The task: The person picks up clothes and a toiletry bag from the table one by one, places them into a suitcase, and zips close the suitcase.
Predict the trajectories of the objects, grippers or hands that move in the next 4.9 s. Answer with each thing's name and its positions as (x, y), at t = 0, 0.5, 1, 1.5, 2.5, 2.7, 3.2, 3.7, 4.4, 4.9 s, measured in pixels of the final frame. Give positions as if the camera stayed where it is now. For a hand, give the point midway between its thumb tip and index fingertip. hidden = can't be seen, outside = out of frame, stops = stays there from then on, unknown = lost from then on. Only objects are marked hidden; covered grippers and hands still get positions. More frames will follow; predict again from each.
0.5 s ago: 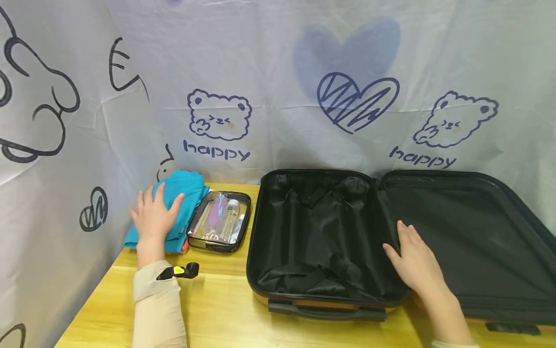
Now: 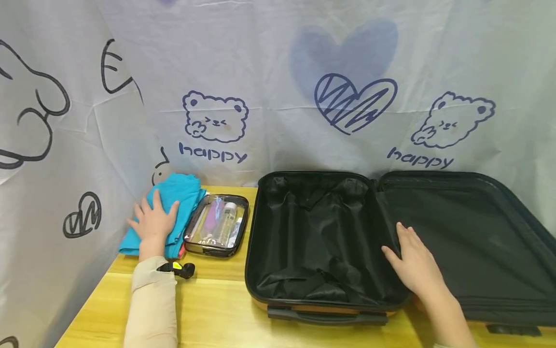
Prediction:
turquoise folded garment: (164, 216) (164, 216) (164, 216) (166, 216) (170, 207) (172, 203) (180, 188) (199, 167) (248, 164) (268, 171)
left hand: (171, 193) (168, 199) (165, 202) (169, 205) (175, 189) (179, 185) (187, 170) (205, 146) (251, 139) (265, 147)

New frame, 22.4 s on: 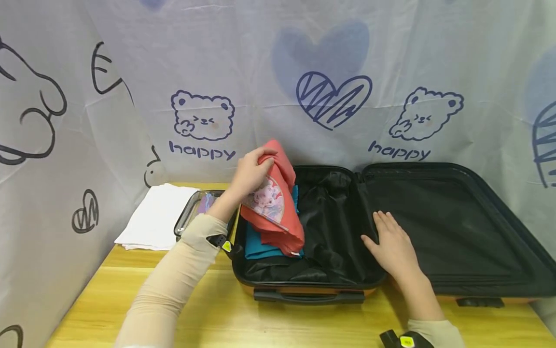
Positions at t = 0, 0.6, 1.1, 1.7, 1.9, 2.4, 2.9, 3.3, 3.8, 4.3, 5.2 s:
coral shirt with cartoon print: (274, 199) (280, 216) (279, 218) (283, 220) (284, 219) (282, 218) (278, 217) stops
left hand: (273, 156) (275, 189) (291, 174) (297, 186) (292, 180) (287, 176) (296, 202) (296, 209) (299, 205) (298, 189) (245, 175)

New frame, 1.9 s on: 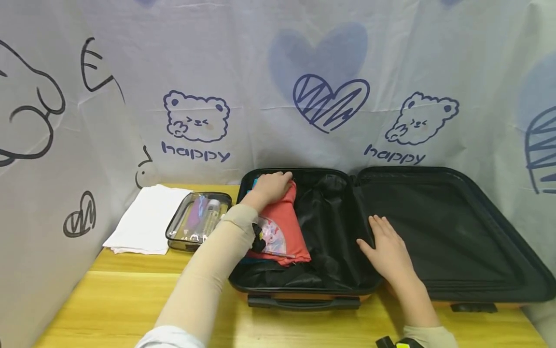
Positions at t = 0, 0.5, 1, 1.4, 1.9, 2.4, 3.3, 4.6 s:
left hand: (288, 183) (282, 178) (291, 206) (291, 213) (294, 209) (294, 193) (240, 179) (162, 214)

